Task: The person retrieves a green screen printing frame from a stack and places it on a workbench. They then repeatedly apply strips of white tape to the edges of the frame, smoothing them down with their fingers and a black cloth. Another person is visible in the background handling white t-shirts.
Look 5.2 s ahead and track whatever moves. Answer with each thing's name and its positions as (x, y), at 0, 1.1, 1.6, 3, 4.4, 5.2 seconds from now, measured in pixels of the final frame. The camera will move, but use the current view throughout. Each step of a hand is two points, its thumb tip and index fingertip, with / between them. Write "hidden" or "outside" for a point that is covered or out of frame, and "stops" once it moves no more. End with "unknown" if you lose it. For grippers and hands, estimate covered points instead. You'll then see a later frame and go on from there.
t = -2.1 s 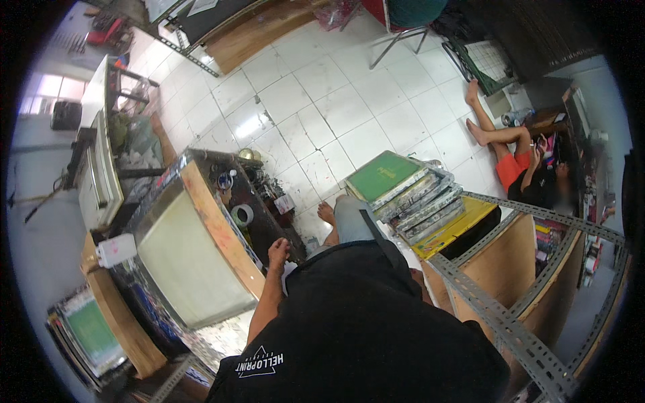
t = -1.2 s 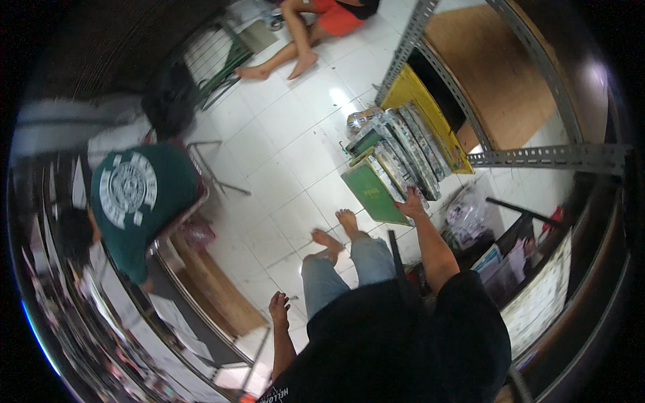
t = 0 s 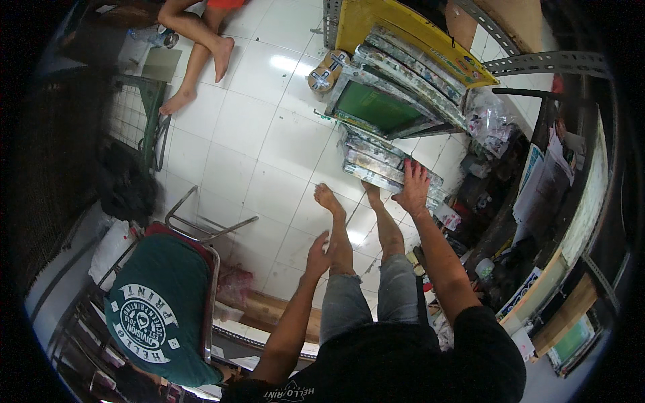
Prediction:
green screen printing frame with yellow logo: (377, 106) (382, 111) (425, 134) (543, 284) (535, 260) (546, 274)
bunch of paint-stained green screen frames: (385, 166) (384, 162) (401, 160) (440, 157) stops
left hand: (336, 245)/(326, 232) (373, 183)/(378, 151) (373, 177)/(380, 143) (347, 178)/(332, 148) (413, 183)/(394, 152) (289, 226)/(266, 206)
right hand: (395, 197)/(409, 159) (392, 125)/(398, 106) (446, 159)/(452, 138) (518, 344)/(525, 340) (516, 306)/(510, 309) (469, 267)/(479, 268)

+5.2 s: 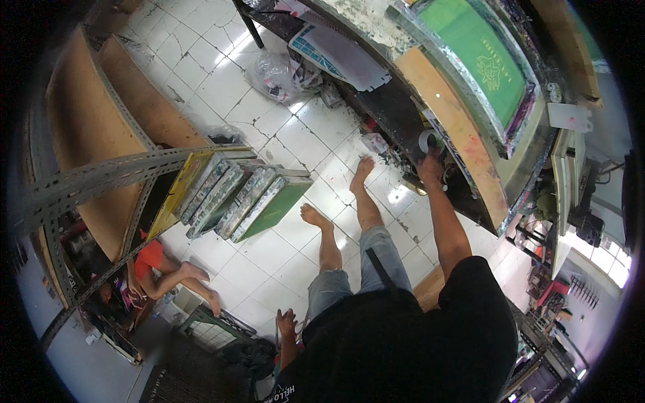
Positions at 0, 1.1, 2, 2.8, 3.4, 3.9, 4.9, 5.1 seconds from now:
roll of white tape: (429, 142) (472, 129) (458, 88) (524, 151) (522, 156) (522, 152) hidden hidden
strip of translucent tape: hidden hidden (440, 56) (479, 69) (476, 73) (474, 71) hidden hidden
left hand: (290, 308)/(277, 309) (444, 106)/(439, 106) (429, 47)/(419, 48) outside outside outside unknown
right hand: (422, 159)/(431, 145) (482, 164)/(484, 141) (469, 117)/(475, 86) (525, 155)/(531, 142) (529, 150)/(530, 143) (523, 141)/(524, 142) unknown

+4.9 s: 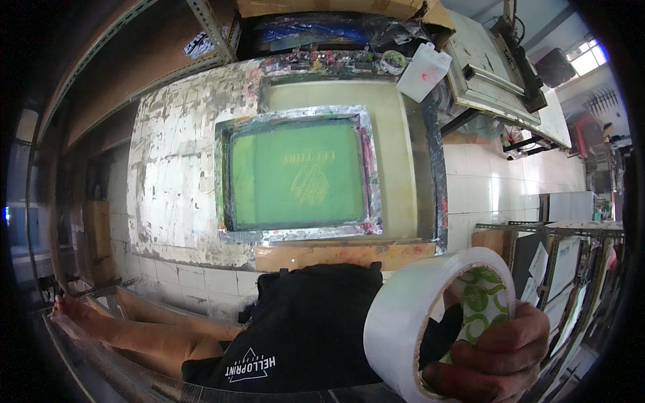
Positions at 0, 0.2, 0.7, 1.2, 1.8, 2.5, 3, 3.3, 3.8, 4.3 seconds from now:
roll of white tape: (439, 324) (438, 317) (423, 185) (427, 195) stops
strip of translucent tape: (181, 388) (186, 396) (192, 382) (180, 366) (267, 147) (288, 126) (287, 125) (287, 125) (286, 122) (292, 121)
left hand: (64, 307)/(62, 296) (64, 320)/(62, 310) (72, 317)/(72, 304) (69, 289)/(71, 281) (176, 167)/(172, 163) (230, 141)/(216, 133) (233, 144)/(223, 133) (233, 144)/(222, 133) (230, 145)/(216, 133) (233, 139)/(236, 125)
right hand: outside (425, 396)/outside (414, 185)/(420, 181) (369, 315)/(410, 256) (366, 130)/(373, 127) (360, 123)/(365, 105) (359, 126)/(359, 106) (359, 129)/(358, 107) (358, 125)/(365, 98) (355, 121)/(354, 99)

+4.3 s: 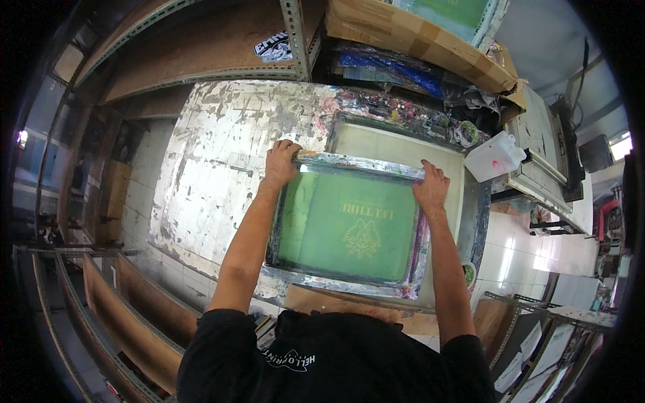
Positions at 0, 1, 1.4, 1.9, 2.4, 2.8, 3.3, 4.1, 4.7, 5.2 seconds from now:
black cloth: hidden hidden hidden hidden hidden hidden hidden (257, 326) (246, 306) (198, 304)
navy blue cloth: hidden hidden hidden hidden hidden hidden hidden hidden (236, 308) (217, 311)
left hand: (291, 164)/(298, 150) (292, 160)/(292, 146) (290, 174)/(272, 145) (265, 332)/(246, 329) (358, 389)/(362, 388) (328, 381)/(325, 381) (278, 325)/(278, 324) (258, 323)/(258, 329) (250, 307)/(250, 310) (210, 315)/(207, 316)
right hand: (417, 184)/(423, 161) (434, 177)/(430, 166) (434, 162)/(434, 156) (431, 153)/(430, 149) (396, 212)/(401, 196) (283, 311)/(268, 309) (194, 246)/(185, 227) (184, 246)/(175, 234) (179, 249)/(172, 238) (190, 252)/(178, 235)

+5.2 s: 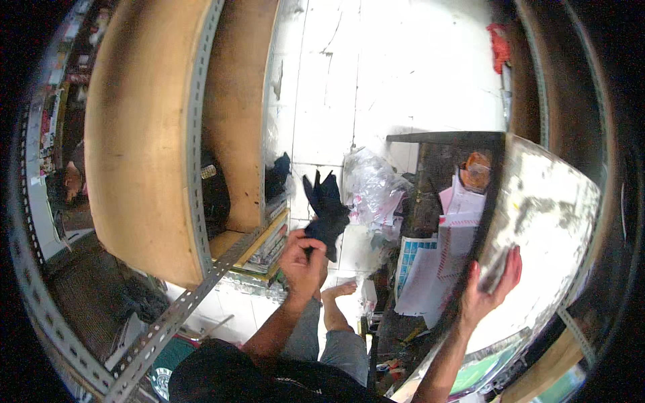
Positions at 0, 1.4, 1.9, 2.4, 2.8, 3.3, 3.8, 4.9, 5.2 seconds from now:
black cloth: (326, 199) (398, 343) (435, 335) (473, 383) (479, 359) (504, 323) (474, 365) (473, 366) (470, 369)
navy blue cloth: (322, 232) (327, 268) (290, 199) (290, 192) stops
left hand: (324, 248)/(320, 244) (336, 366)/(338, 331) (273, 220)/(275, 207) (422, 317)/(439, 305) (469, 328)/(490, 316) (459, 337)/(484, 325) (458, 341)/(482, 328) (461, 337)/(485, 324) (463, 331)/(486, 317)
right hand: (479, 263)/(514, 251) (397, 362)/(395, 348) (425, 361)/(440, 341) (467, 390)/(473, 388) (476, 358)/(483, 358) (500, 324)/(508, 320) (472, 361)/(479, 361) (468, 367)/(473, 365) (465, 371)/(466, 370)

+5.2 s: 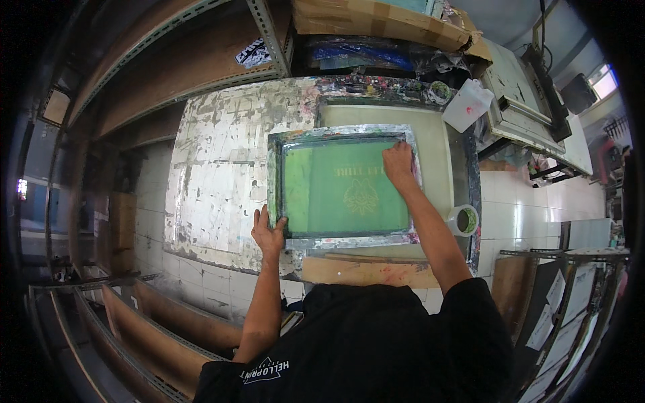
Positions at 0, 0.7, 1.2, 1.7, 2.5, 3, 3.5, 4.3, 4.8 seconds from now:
roll of white tape: (463, 221) (458, 219) (445, 215) (357, 231) (406, 235) (431, 239) (459, 264) (475, 242) (464, 224)
black cloth: (399, 145) (448, 158) stops
strip of translucent tape: hidden hidden hidden hidden (325, 239) (340, 245) (324, 291) (190, 384) (216, 388)
left hand: (286, 221)/(266, 206) (349, 251)/(353, 234) (355, 229)/(347, 209) (334, 231)/(333, 230) (265, 232)/(260, 237) (255, 240)/(250, 245) (139, 254)/(142, 252) (95, 310)/(94, 307) unknown
right hand: (391, 159)/(393, 157) (466, 203)/(472, 193) (446, 228)/(449, 217) (367, 246)/(365, 234) (411, 250)/(413, 227) (423, 240)/(427, 231) (445, 292)/(456, 290) (466, 265)/(482, 270) (452, 227)/(460, 223)

